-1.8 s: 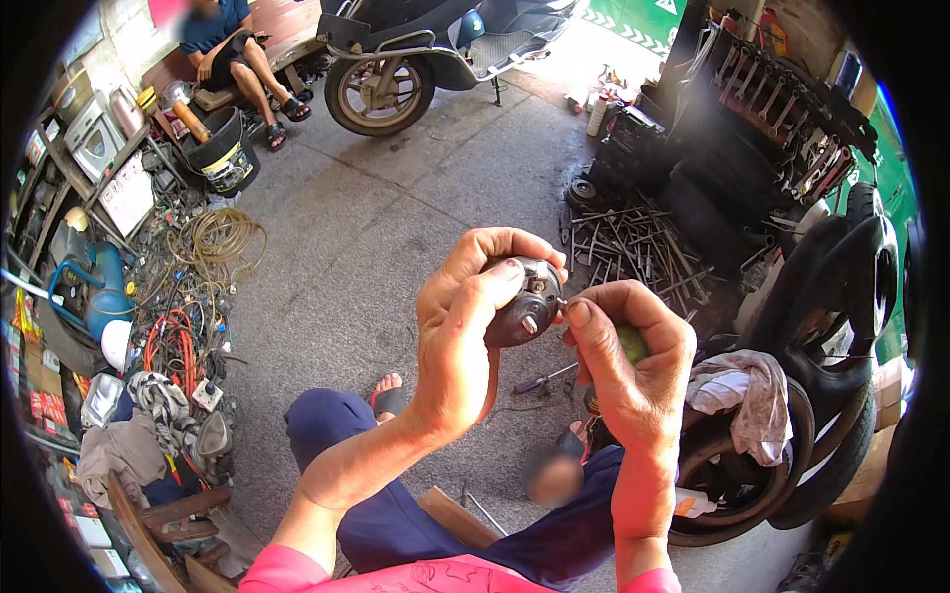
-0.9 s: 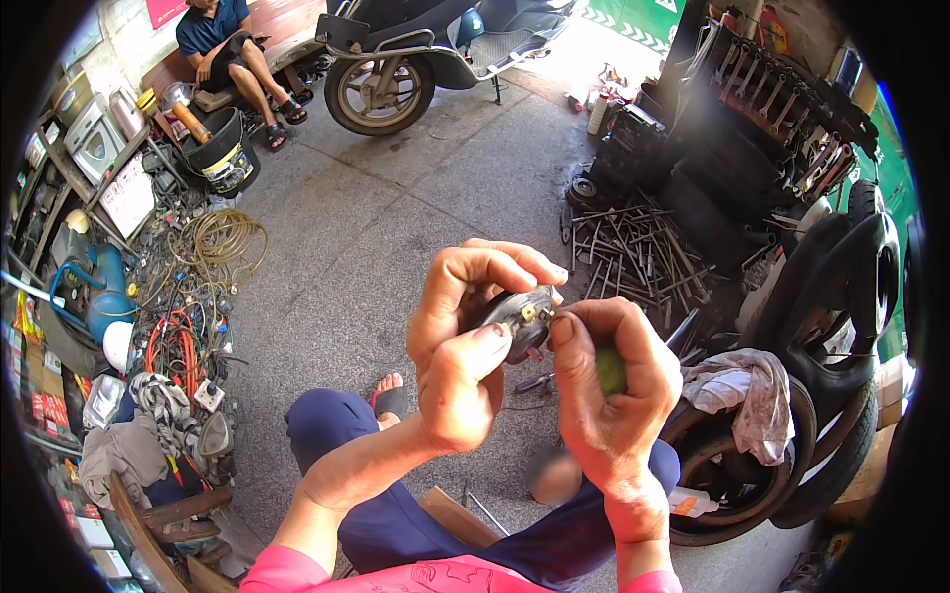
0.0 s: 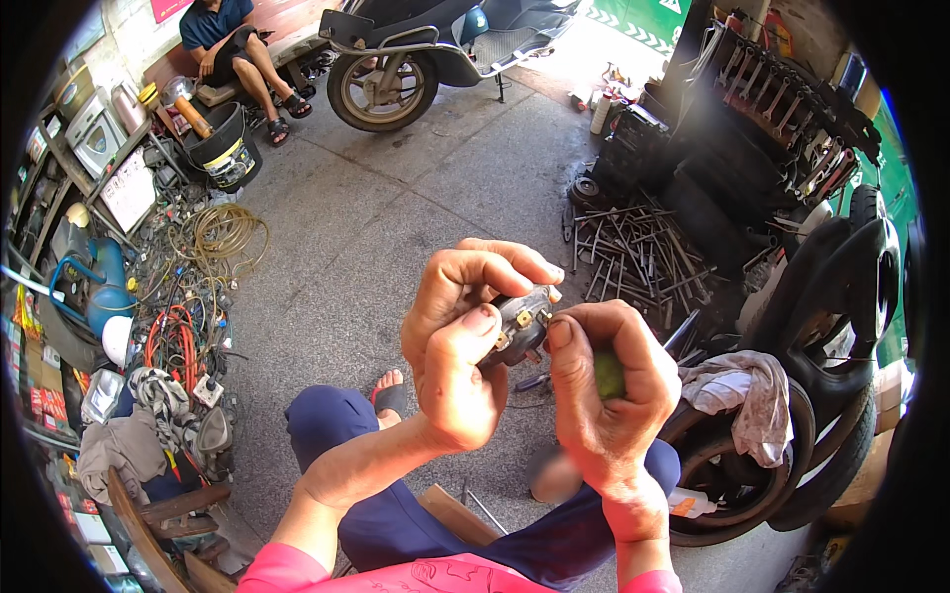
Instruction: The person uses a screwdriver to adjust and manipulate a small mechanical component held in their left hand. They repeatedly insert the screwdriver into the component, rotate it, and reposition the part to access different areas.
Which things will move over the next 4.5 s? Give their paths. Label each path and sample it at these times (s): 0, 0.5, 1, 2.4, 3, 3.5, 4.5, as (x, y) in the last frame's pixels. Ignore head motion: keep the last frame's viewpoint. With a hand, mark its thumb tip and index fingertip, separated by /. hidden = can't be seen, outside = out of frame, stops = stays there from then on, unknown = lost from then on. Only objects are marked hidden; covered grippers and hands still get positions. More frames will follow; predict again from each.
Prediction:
round black scooter horn: (518, 323) (521, 331) (529, 329) (548, 347) (547, 352) (533, 338) (378, 253)
green and black screwdriver: (609, 372) (604, 375) (615, 358) (755, 383) (753, 382) (745, 368) (638, 234)
small metal screw: (548, 317) (547, 323) (560, 301) (582, 301) (580, 300) (561, 276) (420, 155)
left hand: (477, 320)/(510, 281) (484, 348)/(515, 295) (502, 257)/(540, 274) (565, 289)/(570, 298) (567, 290)/(572, 300) (548, 274)/(555, 281) (343, 166)/(380, 172)
right hand: (552, 329)/(562, 323) (555, 328)/(562, 327) (568, 308)/(573, 315) (885, 422)/(875, 418) (885, 417)/(874, 416) (877, 407)/(873, 372) (751, 246)/(711, 238)

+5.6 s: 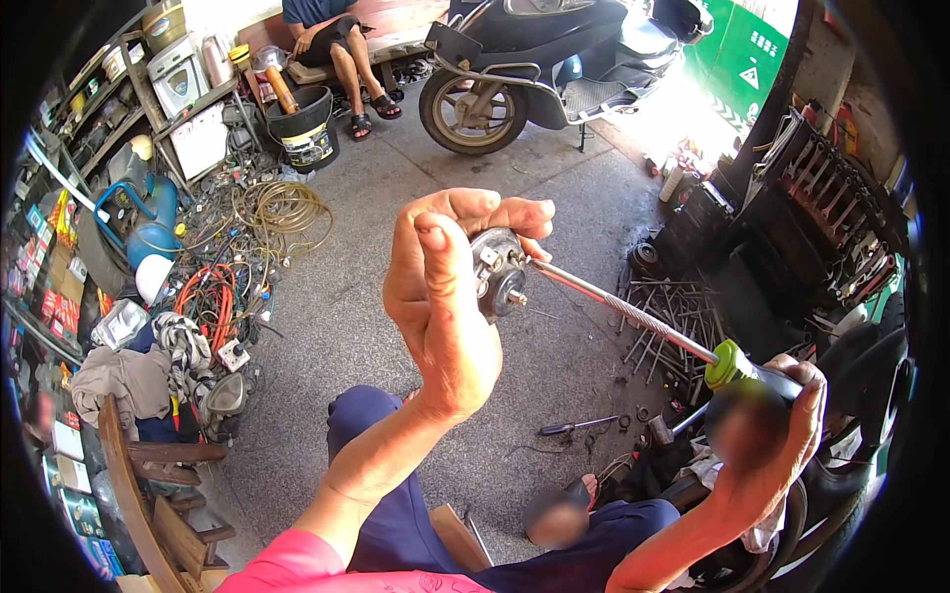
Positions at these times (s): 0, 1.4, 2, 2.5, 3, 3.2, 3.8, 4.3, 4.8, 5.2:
round black scooter horn: (499, 273) (522, 297) (532, 302) (560, 328) (566, 350) (564, 351) (584, 367) (591, 390) (605, 374) (606, 392)
green and black screwdriver: (715, 360) (740, 407) (740, 404) (736, 388) (778, 387) (762, 389) (719, 456) (676, 411) (682, 416) (680, 422)
small metal screw: (522, 256) (542, 287) (556, 282) (569, 277) (621, 269) (598, 280) (621, 306) (644, 354) (621, 379) (622, 388)
left hand: (395, 232)/(484, 201) (442, 256)/(521, 230) (468, 230)/(544, 253) (548, 242)/(586, 271) (581, 273)/(609, 303) (583, 270)/(609, 302) (604, 292)/(614, 314) (632, 330)/(630, 350) (567, 293)/(616, 331) (554, 436)/(620, 358)
right hand: (821, 386)/(795, 363) (846, 459)/(849, 410) (848, 461)/(845, 409) (835, 462)/(840, 408) (860, 450)/(857, 415) (852, 447)/(851, 408) (804, 425)/(823, 405) (642, 370)/(658, 353) (616, 399)/(634, 384) (622, 408)/(629, 403)

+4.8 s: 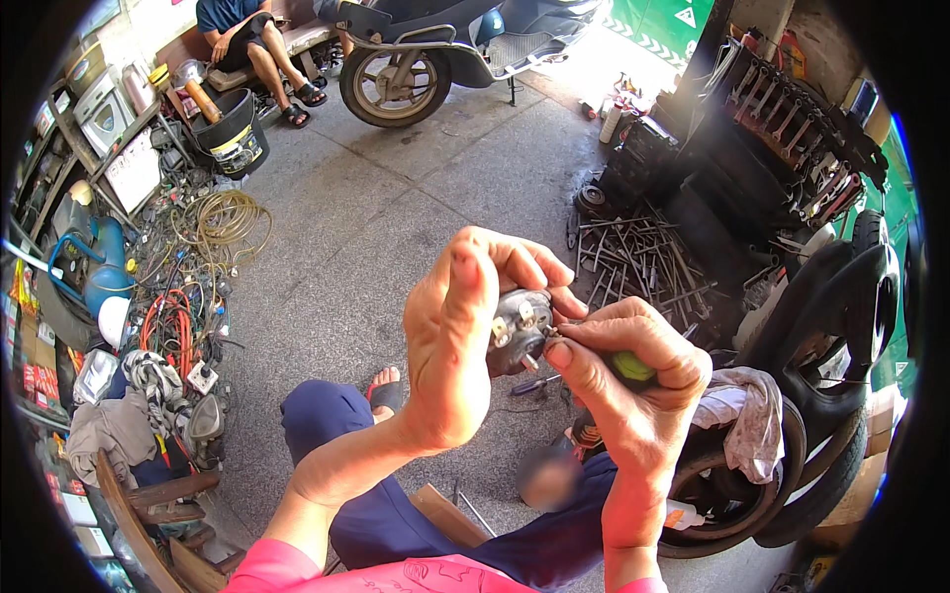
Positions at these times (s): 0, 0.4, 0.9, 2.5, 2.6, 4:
round black scooter horn: (518, 331) (512, 354) (516, 342) (552, 315) (552, 315) (539, 312)
green and black screwdriver: (632, 366) (630, 374) (617, 380) (636, 385) (636, 385) (635, 376)
small metal screw: (551, 332) (551, 343) (541, 340) (568, 330) (567, 330) (566, 316)
left hand: (445, 244)/(529, 278) (438, 419)/(537, 310) (494, 348)/(533, 306) (514, 303)/(565, 278) (514, 303)/(564, 278) (489, 250)/(560, 267)
right hand: (550, 355)/(567, 336) (555, 366)/(563, 360) (542, 364)/(552, 360) (558, 361)/(578, 332) (559, 360)/(578, 333) (560, 347)/(578, 321)

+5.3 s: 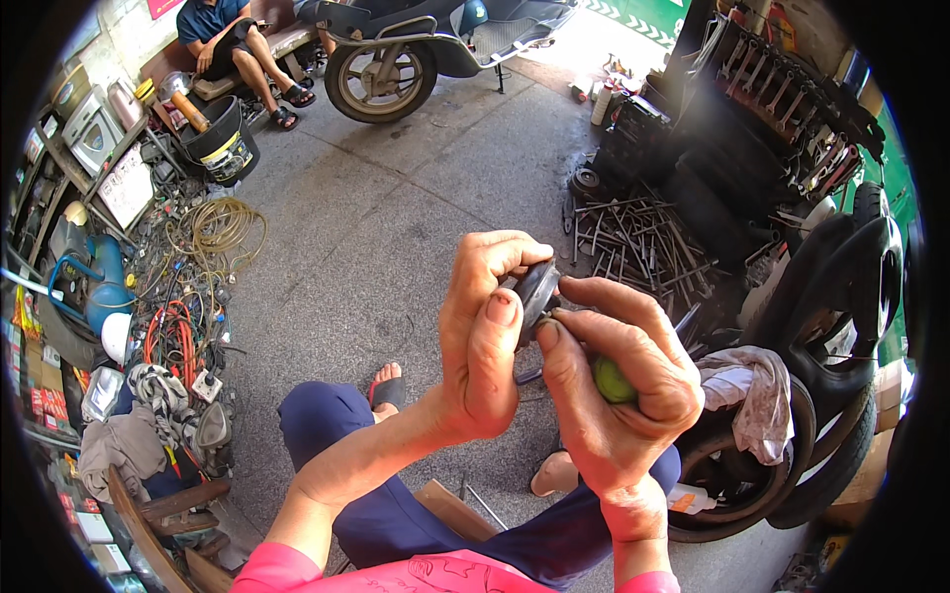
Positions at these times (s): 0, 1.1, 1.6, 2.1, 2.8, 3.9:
green and black screwdriver: (613, 380) (611, 371) (607, 373) (651, 352) (629, 367) (620, 378)
small metal screw: (546, 313) (547, 306) (546, 308) (582, 289) (553, 307) (553, 314)
left hand: (502, 301)/(536, 257) (480, 251)/(542, 268) (492, 262)/(546, 267) (466, 223)/(561, 255) (461, 217)/(558, 271) (485, 271)/(561, 268)
right hand: (552, 341)/(562, 321) (550, 330)/(565, 308) (555, 331)/(561, 318) (583, 313)/(599, 297) (560, 332)/(572, 312) (559, 342)/(571, 321)

